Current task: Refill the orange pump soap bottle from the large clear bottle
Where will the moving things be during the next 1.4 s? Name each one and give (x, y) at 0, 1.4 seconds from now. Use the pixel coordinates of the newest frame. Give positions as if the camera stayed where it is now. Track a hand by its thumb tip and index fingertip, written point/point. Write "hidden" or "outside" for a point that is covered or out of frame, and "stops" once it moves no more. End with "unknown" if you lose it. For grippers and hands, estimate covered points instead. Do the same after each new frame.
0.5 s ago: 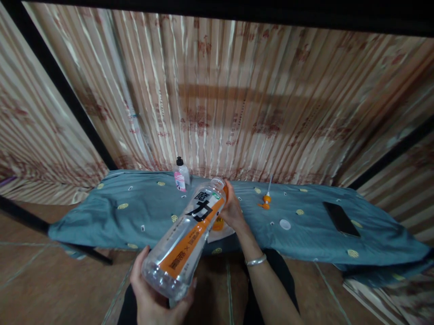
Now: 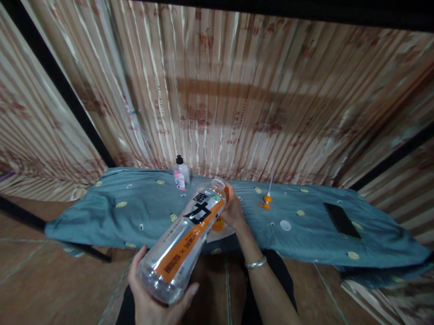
large clear bottle with orange label: (184, 239) (175, 235)
left hand: (194, 274)/(143, 248) (175, 266)/(136, 239)

